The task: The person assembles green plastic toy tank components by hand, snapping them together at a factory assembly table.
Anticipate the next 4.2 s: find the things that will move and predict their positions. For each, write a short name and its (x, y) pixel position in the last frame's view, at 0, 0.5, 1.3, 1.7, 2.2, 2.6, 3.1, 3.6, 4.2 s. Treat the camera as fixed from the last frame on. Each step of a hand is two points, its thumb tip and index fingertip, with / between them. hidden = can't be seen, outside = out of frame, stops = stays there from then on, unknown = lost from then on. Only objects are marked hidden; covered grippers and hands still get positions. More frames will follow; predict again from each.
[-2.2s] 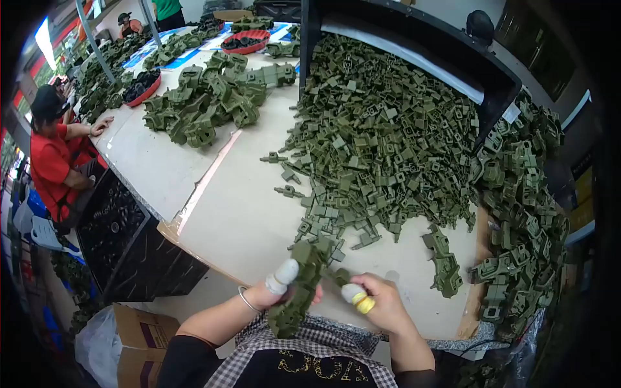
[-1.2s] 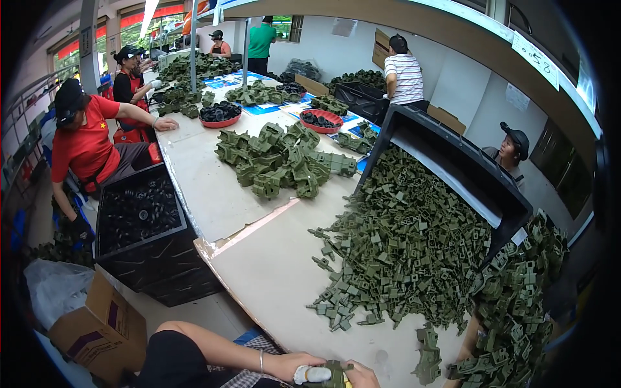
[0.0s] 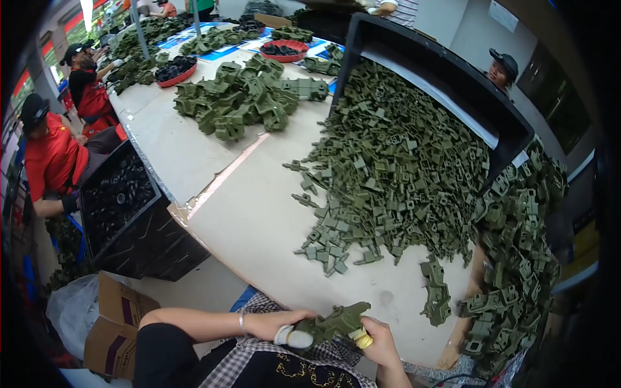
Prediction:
green toy vehicle body half: (332, 325) (281, 260) (335, 246) (369, 262) (391, 313) (401, 304) (383, 275) (303, 275) (323, 269)
green toy vehicle body half: (435, 290) (435, 290) (435, 290) (435, 290) (435, 290) (435, 290) (435, 290) (435, 290) (353, 278)
small green toy gun part: hidden (340, 263) (336, 286) hidden hidden hidden hidden hidden hidden
left hand: (305, 340)/(321, 321) (258, 270)/(287, 273) (302, 262)/(322, 254) (327, 304)/(333, 277) (356, 321)/(366, 283) (361, 317)/(373, 277) (337, 308)/(344, 270) (289, 262)/(323, 253) (310, 270)/(338, 255)
right hand: (354, 335)/(354, 322) (339, 279)/(351, 257) (347, 295)/(349, 281) (338, 307)/(343, 297) (335, 310)/(343, 290) (338, 304)/(348, 284) (342, 304)/(346, 289) (423, 315)/(448, 298) (323, 317)/(364, 291)

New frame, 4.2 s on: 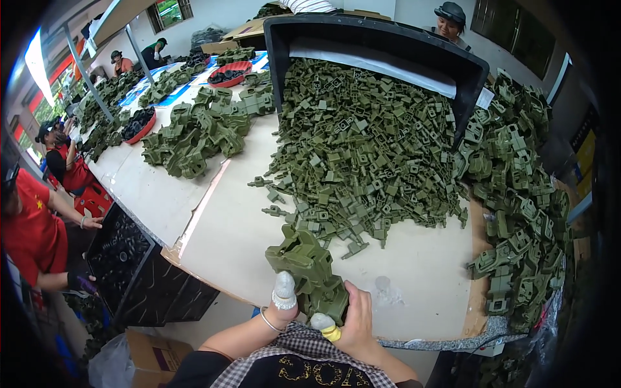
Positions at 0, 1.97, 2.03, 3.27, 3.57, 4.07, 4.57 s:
green toy vehicle body half: (299, 272) (294, 264) (294, 261) (315, 290) (316, 290) (329, 285) (323, 287)
green toy vehicle body half: (320, 274) (312, 273) (313, 271) (339, 280) (343, 277) (330, 272) (316, 273)
left hand: (281, 275)/(314, 254) (304, 270)/(313, 257) (306, 270)/(314, 257) (324, 292)/(332, 272) (326, 288)/(332, 273) (296, 290)/(303, 264) (303, 291)/(305, 265)
right hand: (316, 316)/(348, 282) (315, 315)/(340, 278) (315, 314)/(340, 277) (341, 302)/(341, 263) (342, 301)/(341, 270) (368, 288)/(373, 254) (326, 294)/(325, 270)

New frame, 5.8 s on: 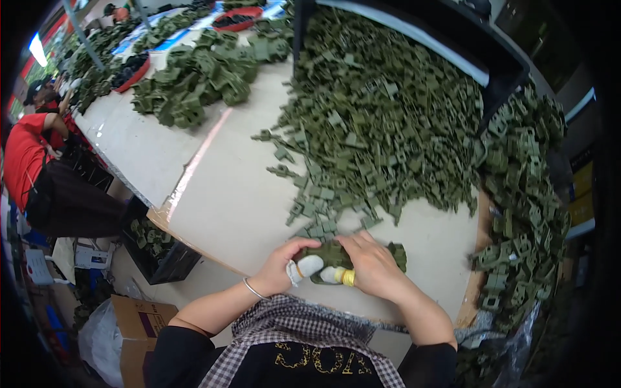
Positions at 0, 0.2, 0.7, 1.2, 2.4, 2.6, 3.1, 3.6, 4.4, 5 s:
green toy vehicle body half: hidden hidden hidden (490, 259) (311, 281) (271, 261) (288, 255) (299, 286) (328, 310) (326, 306)
green toy vehicle body half: hidden hidden hidden (489, 264) (370, 299) (436, 270) (434, 261) stops
small green toy gun part: hidden hidden hidden hidden hidden hidden (367, 223) (334, 260) hidden hidden
left hand: (315, 267)/(317, 243) (319, 269)/(324, 246) (167, 88)/(178, 88) (246, 184)/(258, 182) (308, 264)/(316, 242) (256, 229)/(280, 223) (290, 218)/(306, 220) (308, 269)/(323, 244) (330, 320)/(347, 278) (333, 305)/(348, 272)
right hand: (336, 273)/(340, 238) (335, 279)/(340, 240) (410, 281)/(426, 258) (475, 266)/(501, 271) (399, 280)/(413, 258) (440, 255)/(454, 235) (375, 243)/(378, 230) (345, 277)/(347, 263) (359, 303)/(357, 298) (357, 298)/(351, 291)

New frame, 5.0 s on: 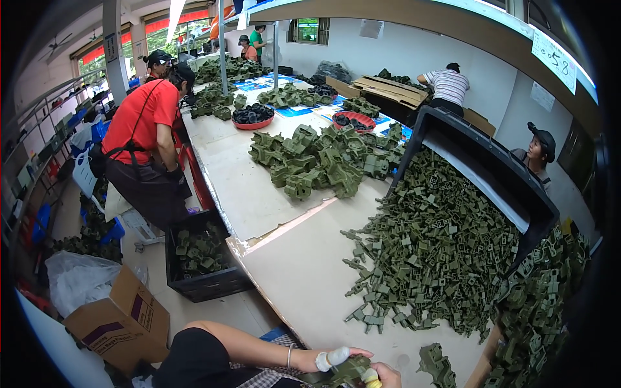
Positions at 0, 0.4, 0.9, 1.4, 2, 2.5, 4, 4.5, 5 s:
green toy vehicle body half: (340, 372) (350, 382) (350, 371) (353, 352) (329, 308) (361, 320) (398, 366) (398, 358) (346, 328)
small green toy gun part: hidden hidden hidden hidden (391, 335) (362, 351) hidden hidden hidden
left hand: (348, 371)/(370, 353) outside/(357, 383) (345, 378)/(356, 370) (331, 359)/(346, 348) (311, 310)/(329, 320) (341, 333)/(352, 334) (355, 370)/(376, 342) (358, 367)/(376, 338) (337, 321)/(357, 321)
right hand: (368, 373)/(364, 368) (367, 384)/(368, 370) (369, 371)/(372, 361) (385, 363)/(388, 353) (394, 350)/(401, 337) (374, 364)/(382, 354) (360, 353)/(368, 340) (356, 361)/(359, 352) (405, 378)/(430, 359)

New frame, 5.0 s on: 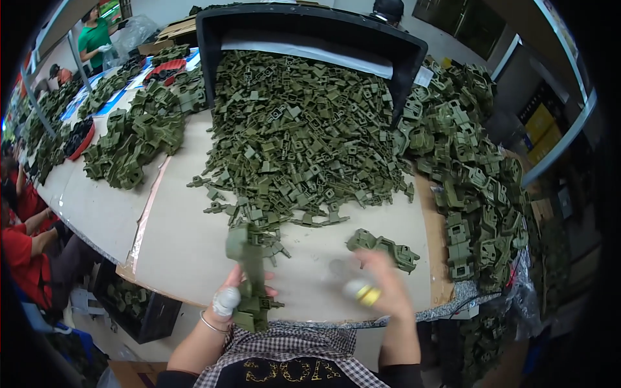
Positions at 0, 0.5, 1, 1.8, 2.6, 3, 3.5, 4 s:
green toy vehicle body half: (249, 278) (254, 276) (249, 278) (269, 293) (268, 276) (286, 283) (291, 271) (283, 270)
green toy vehicle body half: (384, 250) (304, 269) (271, 278) (287, 284) (270, 264) (290, 270) (289, 258) (279, 258)
left hand: (230, 281)/(258, 262) (225, 270)/(266, 251) (231, 270)/(260, 248) (278, 286)/(275, 264) (234, 266)/(227, 227) (279, 279)/(283, 260) (247, 270)/(254, 240) (254, 277)/(255, 250)
right hand: (354, 286)/(364, 254) (308, 310)/(331, 268) (279, 317)/(291, 278) (277, 290)/(295, 246) (300, 292)/(294, 259) (302, 288)/(295, 257) (321, 273)/(309, 246) (271, 277)/(264, 250)

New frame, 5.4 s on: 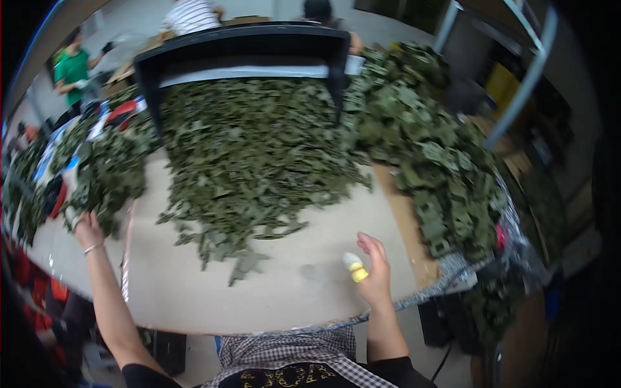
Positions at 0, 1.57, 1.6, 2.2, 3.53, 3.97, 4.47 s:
green toy vehicle body half: hidden (284, 304) (284, 305) (214, 318) (277, 317) (281, 319) (286, 323)
green toy vehicle body half: hidden (306, 300) (306, 301) (359, 275) stops
left hand: (77, 213)/(79, 209) (291, 305)/(277, 278) (293, 307)/(277, 279) (187, 290)/(213, 287) (283, 334)/(275, 296) (286, 337)/(276, 296) (291, 341)/(280, 299)
right hand: (352, 260)/(362, 235) (294, 300)/(297, 267) (291, 301)/(296, 267) (342, 245)/(337, 219) (298, 319)/(295, 313) (299, 315)/(298, 308) (302, 315)/(301, 310)

